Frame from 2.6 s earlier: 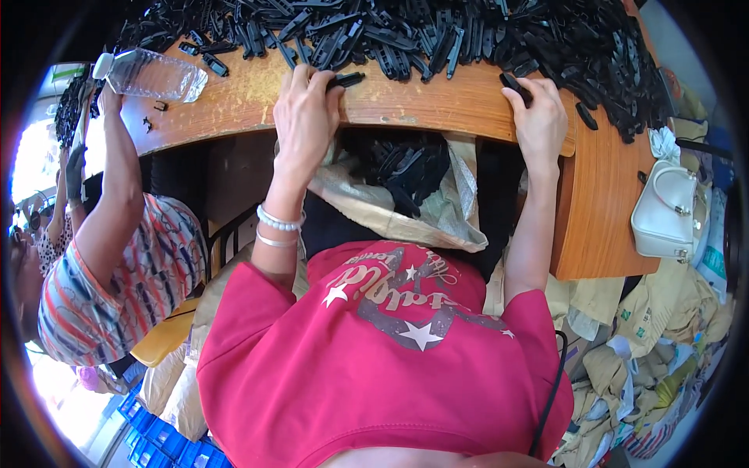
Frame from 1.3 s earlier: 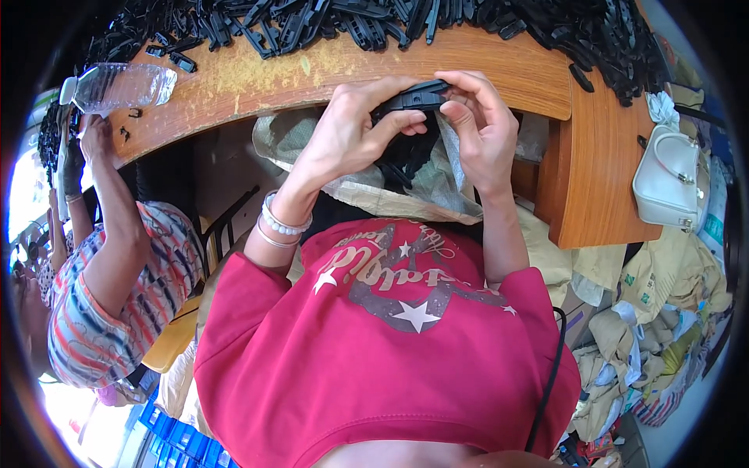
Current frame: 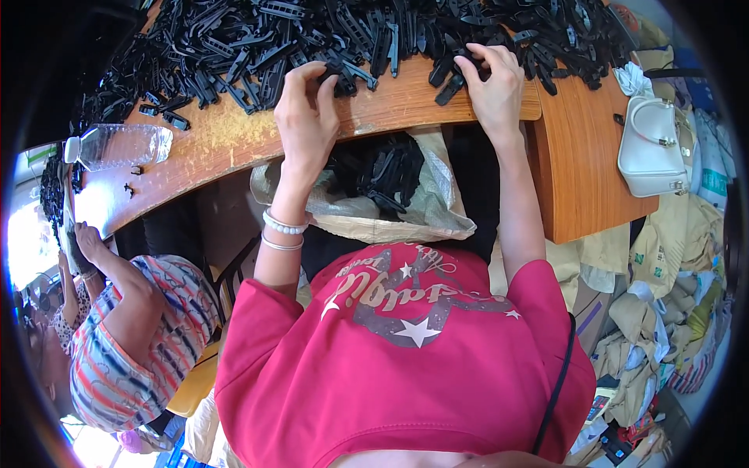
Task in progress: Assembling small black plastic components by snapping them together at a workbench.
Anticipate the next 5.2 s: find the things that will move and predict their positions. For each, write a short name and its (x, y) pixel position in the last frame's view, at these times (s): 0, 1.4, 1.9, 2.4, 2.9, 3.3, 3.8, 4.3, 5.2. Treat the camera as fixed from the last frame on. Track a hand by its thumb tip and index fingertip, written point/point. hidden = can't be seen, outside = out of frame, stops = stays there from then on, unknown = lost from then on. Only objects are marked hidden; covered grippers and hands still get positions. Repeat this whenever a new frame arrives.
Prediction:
long black plastic clip half: (335, 77) (396, 111) (399, 125) (403, 144) hidden hidden hidden hidden hidden
short black plastic clip half: (473, 62) (405, 147) (403, 143) (403, 157) hidden hidden hidden hidden hidden
long black plastic clip half: hidden (296, 96) (296, 96) (296, 96) (304, 90) (366, 118) (401, 129) hidden hidden
short black plastic clip half: (451, 89) (451, 89) (451, 89) (451, 89) (453, 106) (428, 134) (408, 141) hidden hidden
short black plastic clip half: hidden (462, 87) (462, 87) (462, 87) (462, 87) (462, 87) (462, 87) (462, 87) (413, 122)
left hand: (332, 80)/(320, 69) (389, 118)/(386, 112) (410, 160)/(399, 121) (412, 176)/(403, 138) (312, 99)/(295, 99) (352, 103)/(369, 94) (406, 154)/(404, 123) (289, 82)/(271, 77) (410, 134)/(403, 106)
right hand: (460, 59)/(468, 49) (417, 144)/(407, 132) (418, 146)/(419, 132) (415, 154)/(418, 132) (438, 105)/(448, 86) (445, 138)/(435, 116) (429, 131)/(433, 100) (469, 87)/(482, 74) (429, 117)/(428, 103)

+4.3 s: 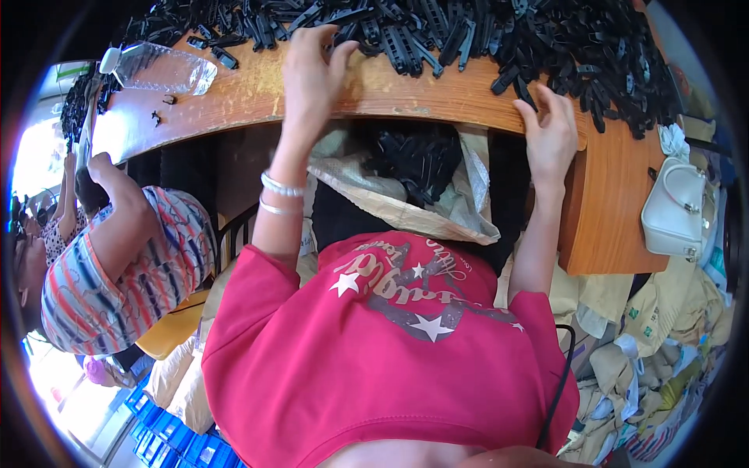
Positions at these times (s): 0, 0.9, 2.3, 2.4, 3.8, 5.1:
short black plastic clip half: (524, 94) (469, 113) hidden hidden hidden hidden
long black plastic clip half: hidden hidden hidden hidden (422, 55) (461, 109)
short black plastic clip half: hidden hidden hidden hidden (529, 66) (456, 121)
left hand: (352, 45)/(336, 35) (462, 125)/(460, 97) (417, 79)/(434, 76) (427, 83)/(445, 85) (429, 75)/(417, 54) (459, 137)/(460, 108)
right hand: (524, 99)/(539, 90) (485, 114)/(486, 100) (500, 103)/(499, 88) (493, 109)/(489, 94) (519, 63)/(531, 61) (466, 130)/(479, 104)

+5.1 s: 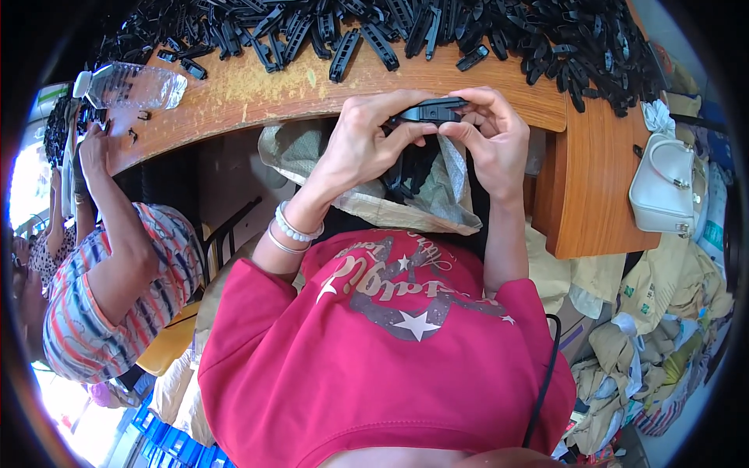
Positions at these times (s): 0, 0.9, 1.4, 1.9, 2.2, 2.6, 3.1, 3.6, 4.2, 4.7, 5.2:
long black plastic clip half: (380, 47) (422, 74) (438, 95) hidden hidden hidden hidden hidden hidden hidden hidden
short black plastic clip half: (472, 58) (453, 102) (437, 107) hidden hidden hidden hidden hidden hidden hidden hidden
long black plastic clip half: (344, 55) (344, 55) (344, 55) (344, 55) (357, 38) (436, 76) (440, 91) hidden hidden hidden hidden
short black plastic clip half: hidden hidden hidden (483, 35) (468, 77) (440, 90) (430, 103) hidden hidden hidden hidden
long black plastic clip half: hidden hidden hidden hidden hidden hidden hidden hidden (395, 47) (442, 68) (443, 83)
short black plastic clip half: hidden hidden hidden hidden hidden hidden hidden hidden (455, 71) (444, 87) (438, 95)
left hand: (433, 131)/(432, 101) (407, 78)/(421, 78) (434, 118)/(436, 91) (369, 64)/(358, 78) (352, 51)/(342, 48) (429, 102)/(432, 77) (428, 122)/(418, 90) (410, 54)/(428, 32) (395, 49)/(397, 40) (430, 75)/(436, 71) (434, 110)/(434, 75)
right hand: (440, 123)/(452, 95) (474, 108)/(467, 87) (450, 111)/(457, 85) (472, 39)/(488, 23) (473, 67)/(474, 55) (449, 103)/(451, 80) (448, 104)/(461, 85) (484, 44)/(477, 25) (463, 83)/(470, 78) (459, 95)/(460, 82) (449, 105)/(466, 78)

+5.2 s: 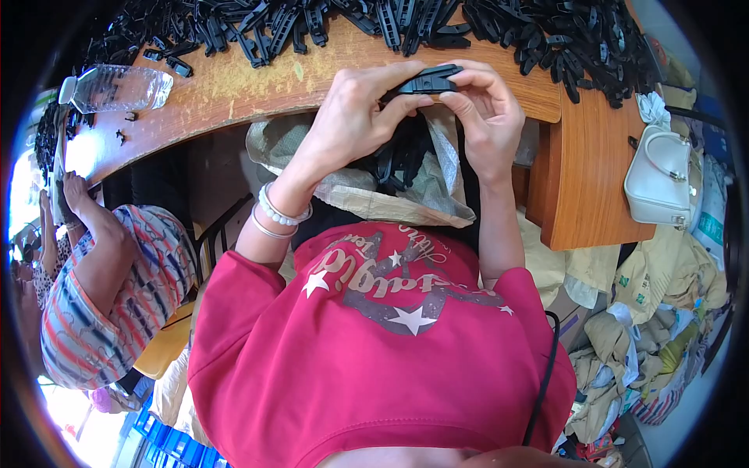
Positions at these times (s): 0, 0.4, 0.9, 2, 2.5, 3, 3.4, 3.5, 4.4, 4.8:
long black plastic clip half: (433, 73) (388, 69) hidden hidden hidden hidden hidden hidden hidden hidden
short black plastic clip half: (428, 85) (393, 78) hidden hidden hidden hidden hidden hidden hidden hidden
long black plastic clip half: hidden hidden (393, 25) (442, 73) hidden hidden hidden hidden hidden hidden
short black plastic clip half: (448, 42) (448, 42) (472, 52) (440, 87) hidden hidden hidden hidden hidden hidden
long black plastic clip half: hidden hidden hidden (428, 34) (429, 40) (423, 65) (430, 78) (433, 82) hidden hidden
short black plastic clip half: hidden hidden (460, 35) (460, 35) (463, 42) (468, 86) (436, 95) (433, 99) hidden hidden
long black plastic clip half: hidden hidden hidden hidden hidden hidden (448, 28) (448, 28) (449, 31) (447, 50)
short black plastic clip half: hidden hidden hidden hidden hidden hidden hidden hidden (489, 49) (474, 76)
left hand: (425, 100)/(424, 64) (387, 35)/(398, 69) (382, 33)/(402, 18) (434, 106)/(428, 71) (414, 51)/(435, 32) (421, 54)/(422, 50) (435, 109)/(434, 78) (429, 112)/(431, 78) (434, 36)/(446, 20) (453, 52)/(449, 37)
right hand: (440, 95)/(458, 68) (454, 61)/(462, 41) (475, 65)/(483, 50) (454, 90)/(462, 61) (450, 44)/(462, 36) (478, 92)/(478, 75) (447, 104)/(457, 86) (445, 103)/(461, 75) (476, 45)/(486, 39) (492, 81)/(490, 61)

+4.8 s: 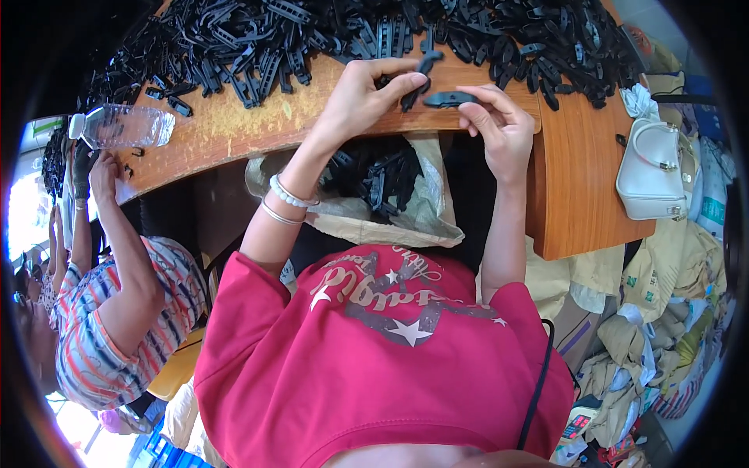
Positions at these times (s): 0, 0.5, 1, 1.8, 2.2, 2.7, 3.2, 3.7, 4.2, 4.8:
long black plastic clip half: (419, 78) (410, 93) (379, 126) (406, 130) (390, 160) hidden hidden hidden hidden hidden
short black plastic clip half: (449, 99) (431, 109) (405, 186) (403, 147) (393, 165) hidden hidden hidden hidden hidden
woven beige sack: (363, 199) (363, 199) (363, 199) (363, 199) (363, 199) (378, 187) (369, 191) (377, 184) (376, 186) (375, 194)
left hand: (425, 79)/(423, 64) (415, 113)/(418, 104) (364, 110)/(356, 118) (394, 157)/(398, 119) (392, 176)/(395, 141) (299, 164)/(298, 161) (259, 145)/(263, 160) (312, 194)/(308, 193) (284, 210)/(293, 225) (363, 241)/(348, 199)
right hand: (466, 102)/(463, 82) (443, 116)/(446, 107) (418, 178)/(415, 164) (413, 145)/(430, 109) (413, 158)/(413, 148) (450, 160)/(454, 158) (463, 122)/(460, 114) (435, 196)/(453, 205) (474, 143)/(460, 155) (433, 159)/(422, 143)

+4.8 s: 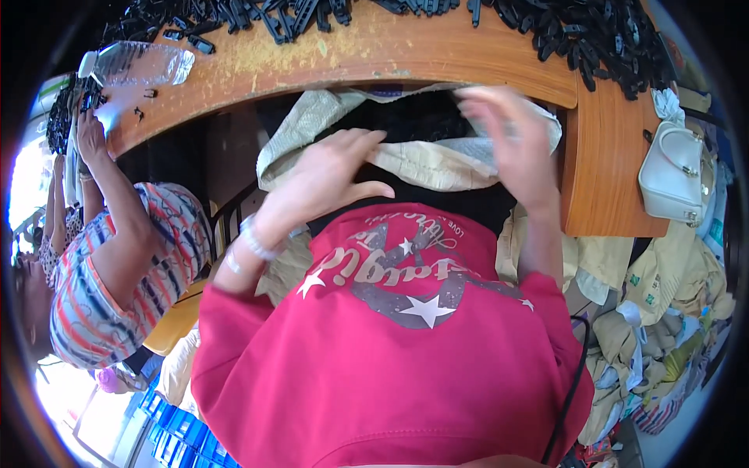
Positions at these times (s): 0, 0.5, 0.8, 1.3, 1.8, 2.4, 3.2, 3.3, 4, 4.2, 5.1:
pile of long black plastic parts: (316, 12) (316, 12) (316, 12) (316, 12) outside outside outside outside outside outside outside
pile of short black plastic parts: (585, 37) (585, 37) (585, 37) (585, 37) (585, 37) (585, 37) (585, 37) (585, 37) (585, 37) (585, 37) (565, 33)
left hand: (390, 189)/(378, 144) (391, 116)/(388, 98) (376, 136)/(375, 118) outside outside outside outside outside (243, 30)/(243, 12) (247, 15)/outside (575, 126)/(587, 123)
right hand: (476, 113)/(466, 95) (487, 94)/(483, 84) (478, 107)/(470, 98) outside (376, 27)/outside (372, 38)/outside (364, 54)/(355, 3) (364, 54)/(356, 3) (460, 18)/outside (642, 54)/(646, 50) (607, 27)/(611, 29)

